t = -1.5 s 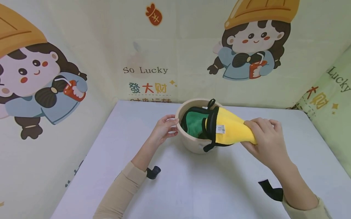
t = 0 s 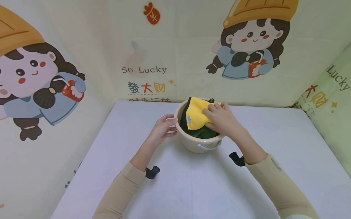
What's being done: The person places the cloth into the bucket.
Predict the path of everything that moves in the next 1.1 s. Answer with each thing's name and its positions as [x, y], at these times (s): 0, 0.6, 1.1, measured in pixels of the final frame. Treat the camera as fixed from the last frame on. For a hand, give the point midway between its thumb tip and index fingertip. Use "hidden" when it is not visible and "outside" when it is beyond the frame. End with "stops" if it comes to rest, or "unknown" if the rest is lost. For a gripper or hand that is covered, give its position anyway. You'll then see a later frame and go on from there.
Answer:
right hand: [205, 120] [202, 123] [203, 127]

